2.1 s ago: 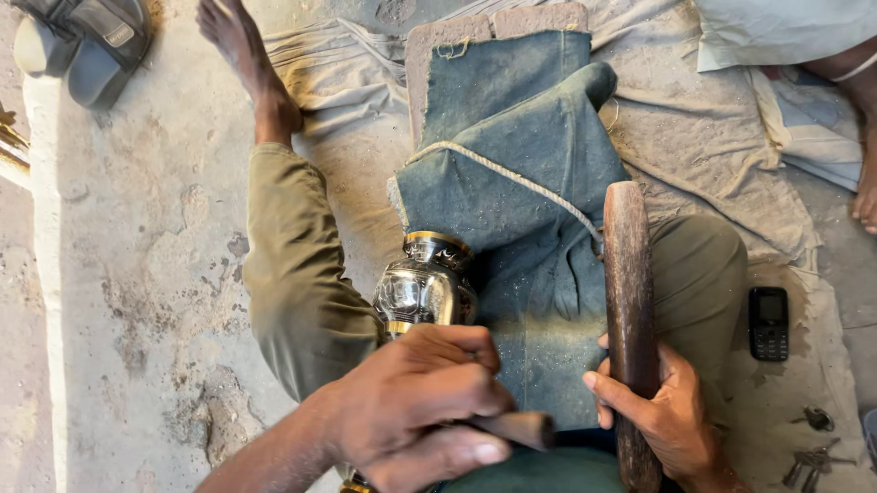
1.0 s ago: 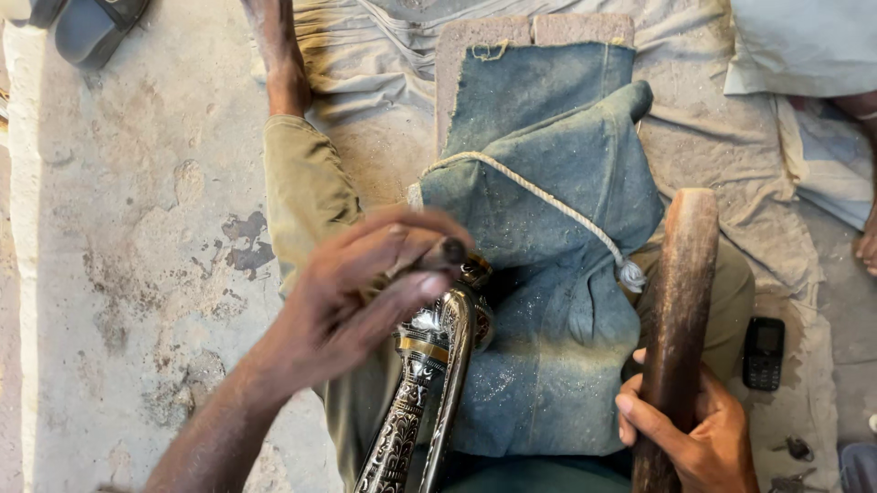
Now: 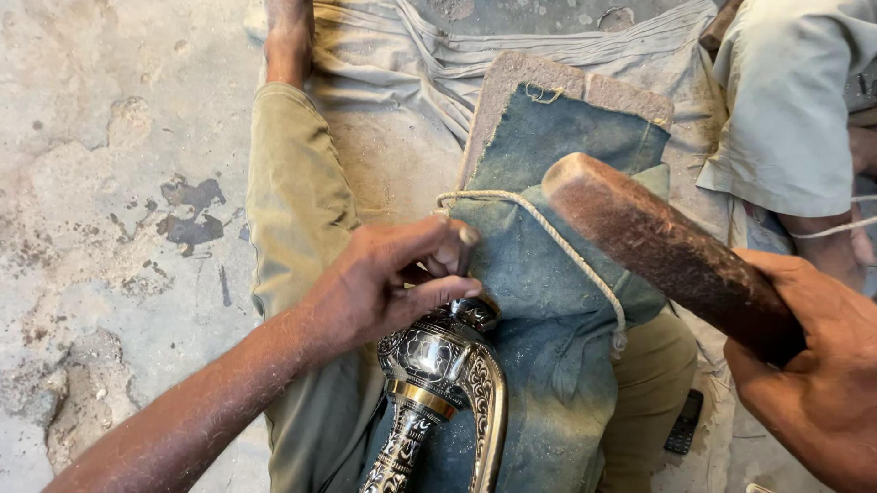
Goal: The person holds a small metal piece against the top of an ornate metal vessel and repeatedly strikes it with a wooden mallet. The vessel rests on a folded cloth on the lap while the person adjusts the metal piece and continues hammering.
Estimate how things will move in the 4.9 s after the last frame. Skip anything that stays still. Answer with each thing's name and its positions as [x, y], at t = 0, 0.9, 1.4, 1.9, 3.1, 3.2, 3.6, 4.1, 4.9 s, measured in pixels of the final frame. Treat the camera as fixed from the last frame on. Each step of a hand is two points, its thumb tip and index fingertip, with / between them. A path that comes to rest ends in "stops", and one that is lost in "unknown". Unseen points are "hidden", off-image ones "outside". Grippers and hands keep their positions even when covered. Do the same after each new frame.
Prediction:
dark wooden mallet stick: [692, 267] [701, 227] [640, 291] [618, 296] [612, 315] [678, 299] [716, 299] [667, 305] [697, 297]
small metal punch: [462, 257] [473, 261] [474, 271] [476, 281] [481, 288] [482, 284] [485, 286] [482, 285] [479, 272]
left hand: [474, 292]/[456, 260] [472, 296]/[477, 258] [477, 302]/[483, 265] [478, 309]/[486, 278] [479, 309]/[499, 281] [475, 309]/[496, 279] [478, 311]/[495, 288] [475, 310]/[494, 288] [489, 298]/[499, 267]
right hand: [735, 332]/[730, 256] [721, 315]/[705, 256] [702, 318]/[697, 252] [694, 346]/[690, 276] [693, 374]/[696, 301] [685, 355]/[708, 294] [679, 359]/[687, 320] [682, 354]/[711, 300] [675, 356]/[691, 323]

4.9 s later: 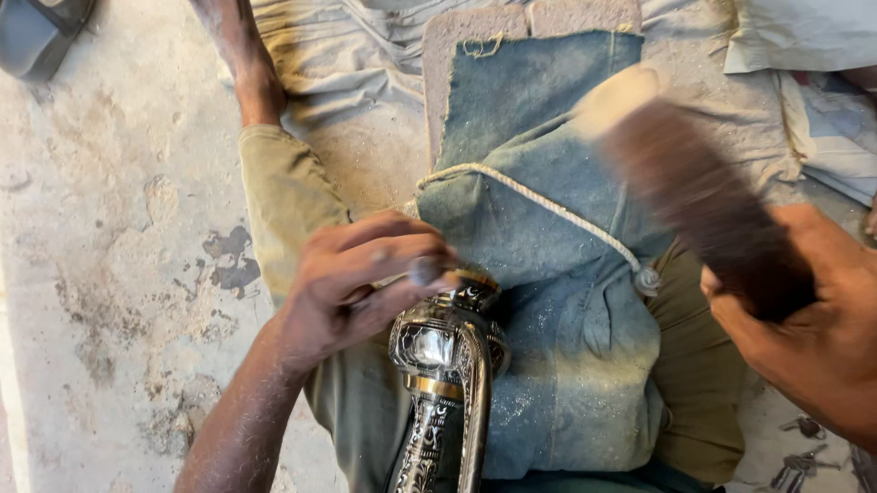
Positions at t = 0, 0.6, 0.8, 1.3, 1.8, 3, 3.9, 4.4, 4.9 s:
dark wooden mallet stick: [713, 212] [636, 270] [623, 265] [633, 263] [633, 272] [627, 283] [632, 279] [811, 299] [792, 252]
small metal punch: [423, 271] [465, 265] [470, 265] [482, 267] hidden hidden hidden [499, 285] [509, 273]
left hand: [442, 295]/[444, 260] [477, 292]/[479, 257] [479, 295]/[484, 262] [481, 293]/[490, 252] [479, 301]/[491, 258] [474, 299]/[509, 257] [480, 302]/[502, 271] [473, 304]/[505, 260] [493, 298]/[497, 273]
right hand: [703, 286]/[711, 244] [705, 297]/[700, 238] [712, 294]/[699, 226] [709, 292]/[707, 235] [699, 288]/[712, 250] [713, 300]/[717, 264] [725, 317]/[725, 278] [717, 289]/[723, 271] [703, 318]/[728, 293]

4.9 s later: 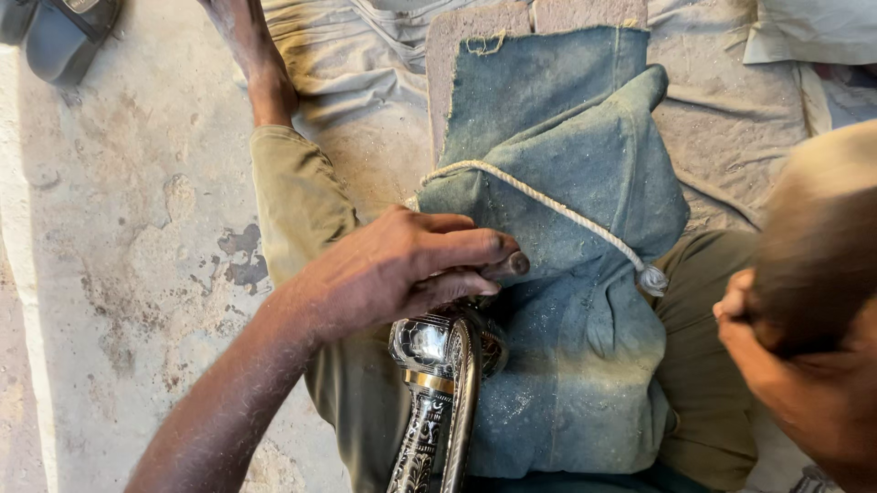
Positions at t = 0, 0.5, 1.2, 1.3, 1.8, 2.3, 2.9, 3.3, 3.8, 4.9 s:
dark wooden mallet stick: [818, 253] [718, 293] [675, 273] [840, 279] [621, 259] [675, 366] hidden hidden hidden hidden
small metal punch: [507, 267] [516, 287] [477, 262] [481, 270] [378, 327] [289, 376] outside outside hidden hidden
ornate engraved metal vessel: [433, 382] [433, 382] [433, 382] [433, 382] [433, 382] [433, 382] [429, 377] outside [449, 347] [536, 437]
left hand: [489, 291]/[495, 266] [491, 303]/[532, 262] [465, 294]/[484, 261] [460, 297]/[484, 251] [446, 296]/[461, 262] [314, 379]/[296, 362] outside outside [404, 488]/[391, 490] [302, 406]/[287, 400]
right hand: [717, 322]/[746, 296] [698, 318]/[717, 301] [724, 312]/[738, 265] [712, 289]/[739, 259] [722, 298]/[723, 238] [673, 407]/[693, 345] [656, 393]/[655, 371] [599, 443]/[596, 418] [595, 455]/[576, 386] [692, 384]/[673, 369]

